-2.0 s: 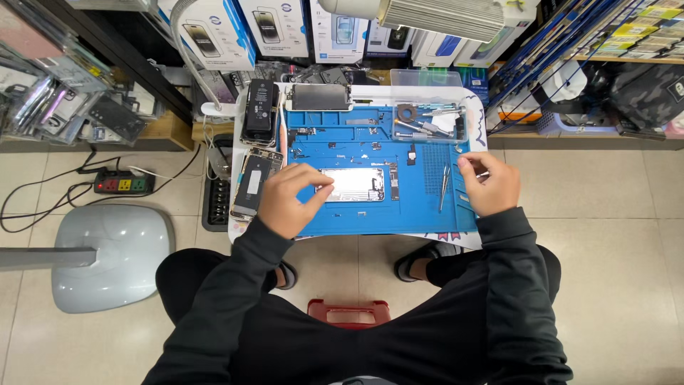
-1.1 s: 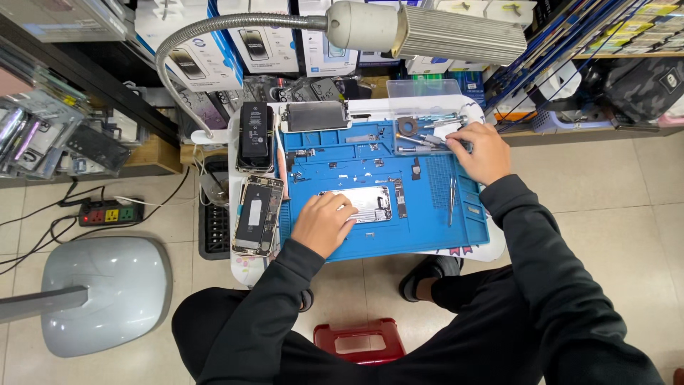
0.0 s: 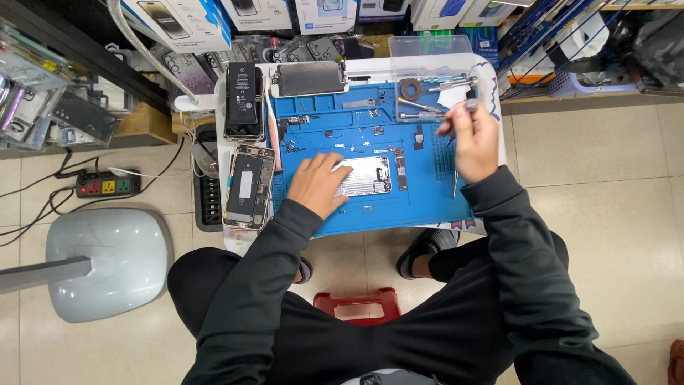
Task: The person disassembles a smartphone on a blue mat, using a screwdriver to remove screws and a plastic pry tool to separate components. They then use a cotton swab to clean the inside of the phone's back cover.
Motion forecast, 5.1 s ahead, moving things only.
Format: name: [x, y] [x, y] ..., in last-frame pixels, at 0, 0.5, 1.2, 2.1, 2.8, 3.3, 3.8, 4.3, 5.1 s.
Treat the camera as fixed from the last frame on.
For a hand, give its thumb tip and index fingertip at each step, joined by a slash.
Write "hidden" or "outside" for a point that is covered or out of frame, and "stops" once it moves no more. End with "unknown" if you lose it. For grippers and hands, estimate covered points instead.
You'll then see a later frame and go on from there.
silver precision screwdriver: [457, 110] [389, 161] [386, 158] [392, 166] [404, 151] [393, 161] [383, 162] stops
left hand: [343, 198]/[347, 172] [340, 195]/[350, 162] [338, 197]/[347, 158] [360, 187]/[368, 160] [361, 176]/[364, 155] [360, 174]/[365, 155] [360, 173]/[363, 159] stops
right hand: [460, 105]/[447, 120] [391, 157]/[385, 150] [388, 159]/[383, 150] [388, 167]/[390, 161] [394, 151]/[393, 136] [380, 164]/[385, 162] [368, 161]/[378, 160] stops

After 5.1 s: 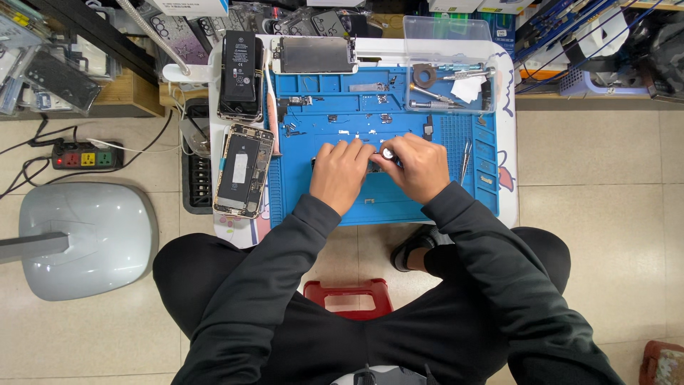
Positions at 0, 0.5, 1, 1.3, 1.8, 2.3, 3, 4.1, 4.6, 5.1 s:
silver precision screwdriver: [387, 155] [382, 154] hidden hidden hidden hidden hidden [462, 86] [452, 92] [452, 94]
right hand: [375, 153]/[385, 153] [376, 151]/[374, 141] [374, 150]/[370, 140] [372, 152]/[370, 142] [378, 152]/[373, 142] [380, 152]/[374, 144] [380, 152]/[374, 146] [472, 91]/[470, 79] [469, 102]/[469, 94] [474, 104]/[469, 102]

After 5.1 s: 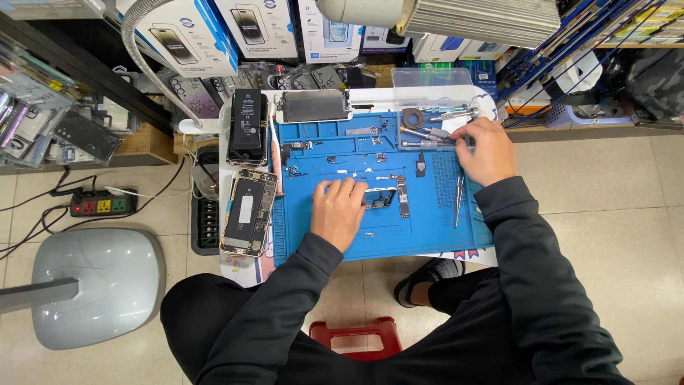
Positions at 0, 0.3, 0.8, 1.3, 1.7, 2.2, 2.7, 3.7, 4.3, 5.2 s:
metal tweezers: [458, 200] [458, 200] [456, 198] [401, 202] [402, 204] [400, 205] [458, 175] [438, 201] stops
right hand: [461, 141]/[456, 140] [462, 181]/[460, 175] [459, 183]/[455, 183] [424, 206]/[424, 206] [414, 211]/[411, 210] [423, 207]/[421, 202] [439, 186]/[438, 181] [426, 194]/[424, 195] stops

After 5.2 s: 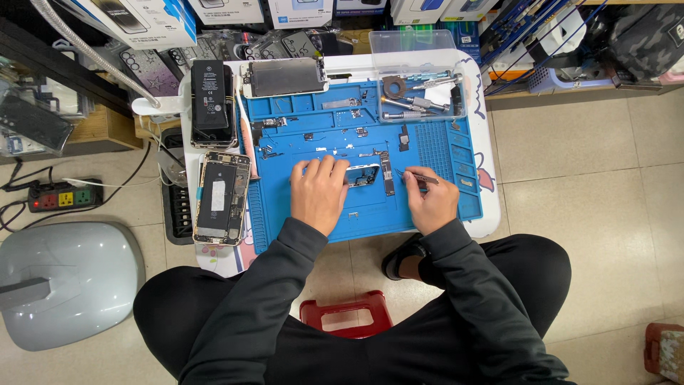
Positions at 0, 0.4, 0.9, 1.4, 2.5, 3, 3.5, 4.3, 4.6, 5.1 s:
metal tweezers: [421, 178] [421, 178] [417, 174] [417, 173] [376, 194] [376, 193] [377, 194] [403, 194] [467, 165] [464, 157]
right hand: [410, 174]/[407, 171] [410, 175]/[408, 173] [405, 172]/[403, 169] [404, 170]/[403, 169] [365, 192]/[361, 188] [365, 191]/[361, 187] [365, 191]/[360, 187] [382, 193]/[377, 192] [446, 159]/[442, 156] [449, 154]/[446, 153]

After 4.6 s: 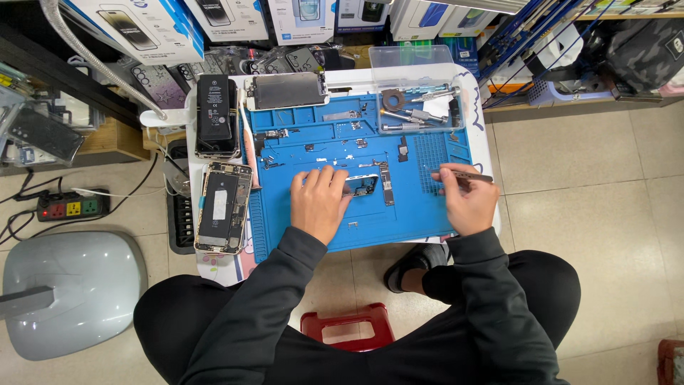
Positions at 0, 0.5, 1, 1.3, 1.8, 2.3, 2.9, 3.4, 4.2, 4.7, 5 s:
metal tweezers: [465, 175] [463, 167] [462, 166] [463, 167] [377, 201] [368, 203] [370, 204] [377, 206] [371, 205] stops
right hand: [445, 169]/[440, 167] [448, 164]/[445, 164] [446, 164]/[444, 164] [446, 161]/[442, 162] [368, 200]/[364, 198] [362, 202]/[358, 198] stops

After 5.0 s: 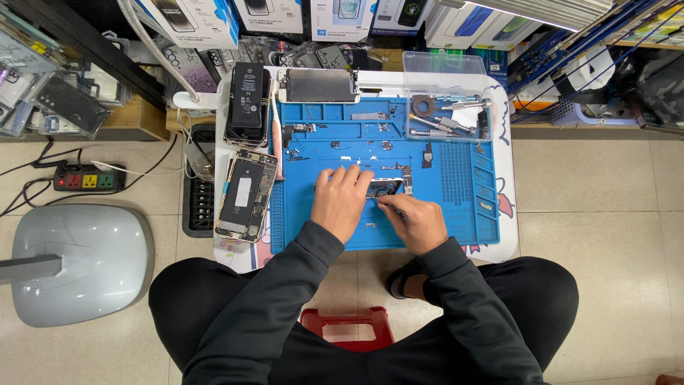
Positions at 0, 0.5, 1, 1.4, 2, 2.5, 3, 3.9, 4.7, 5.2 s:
metal tweezers: [392, 207] [394, 208] [393, 206] [393, 207] [487, 199] [522, 145] [517, 139] [475, 179] [466, 175] [466, 175]
right hand: [384, 203]/[379, 200] [385, 203]/[379, 200] [385, 203]/[379, 200] [385, 203]/[380, 200] [461, 193]/[456, 192] [506, 149]/[505, 147] [504, 145]/[502, 141] [469, 172]/[466, 161] [480, 157]/[473, 142] [464, 134]/[465, 131]

